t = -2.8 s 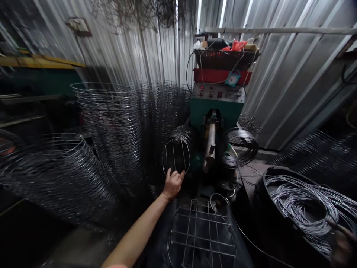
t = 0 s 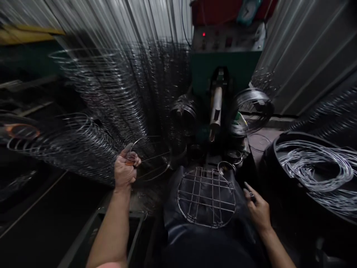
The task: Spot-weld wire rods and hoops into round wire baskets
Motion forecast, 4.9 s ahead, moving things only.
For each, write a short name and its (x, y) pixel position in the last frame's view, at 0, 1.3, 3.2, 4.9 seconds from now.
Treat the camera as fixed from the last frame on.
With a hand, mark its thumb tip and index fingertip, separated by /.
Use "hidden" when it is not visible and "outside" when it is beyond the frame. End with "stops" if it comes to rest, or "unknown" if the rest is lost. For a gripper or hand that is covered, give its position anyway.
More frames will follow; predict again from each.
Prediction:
round wire grid basket: (206, 197) (204, 194) (205, 194) (199, 194)
thin wire hoop: (150, 159) (204, 196) hidden hidden
left hand: (136, 152)/(134, 147) (184, 187)/(182, 173) (170, 173)/(174, 167) unknown
right hand: (243, 192)/(241, 182) (234, 194)/(232, 185) (252, 156)/(250, 154) (228, 203)/(227, 189)

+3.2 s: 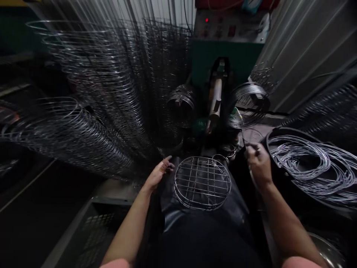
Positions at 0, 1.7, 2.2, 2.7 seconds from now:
round wire grid basket: (202, 182) (197, 183) (202, 185) (209, 188)
right hand: (248, 147)/(246, 145) (222, 191)/(222, 178) unknown

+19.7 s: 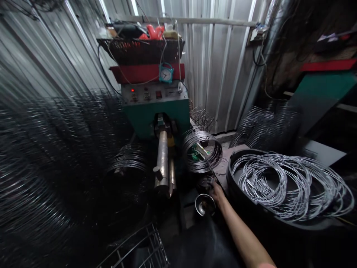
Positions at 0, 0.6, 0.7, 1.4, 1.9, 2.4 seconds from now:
round wire grid basket: hidden outside outside outside (153, 260) (160, 237)
handful of small metal pieces: (209, 184) outside outside outside (179, 266) (172, 236)
right hand: (208, 179)/(210, 180) outside outside outside outside (175, 249)/(163, 239)

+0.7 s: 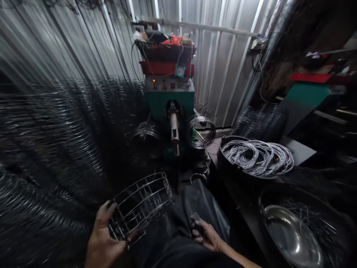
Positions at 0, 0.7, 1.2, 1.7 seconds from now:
round wire grid basket: (141, 206) (152, 198) (168, 177) (170, 174)
handful of small metal pieces: (196, 222) (210, 205) (184, 178) (178, 173)
left hand: (133, 224)/(113, 203) (150, 211)/(134, 188) (172, 186)/(167, 165) (172, 181)/(168, 162)
right hand: (196, 222)/(192, 218) (207, 205)/(207, 201) (184, 181)/(180, 184) (179, 179)/(172, 174)

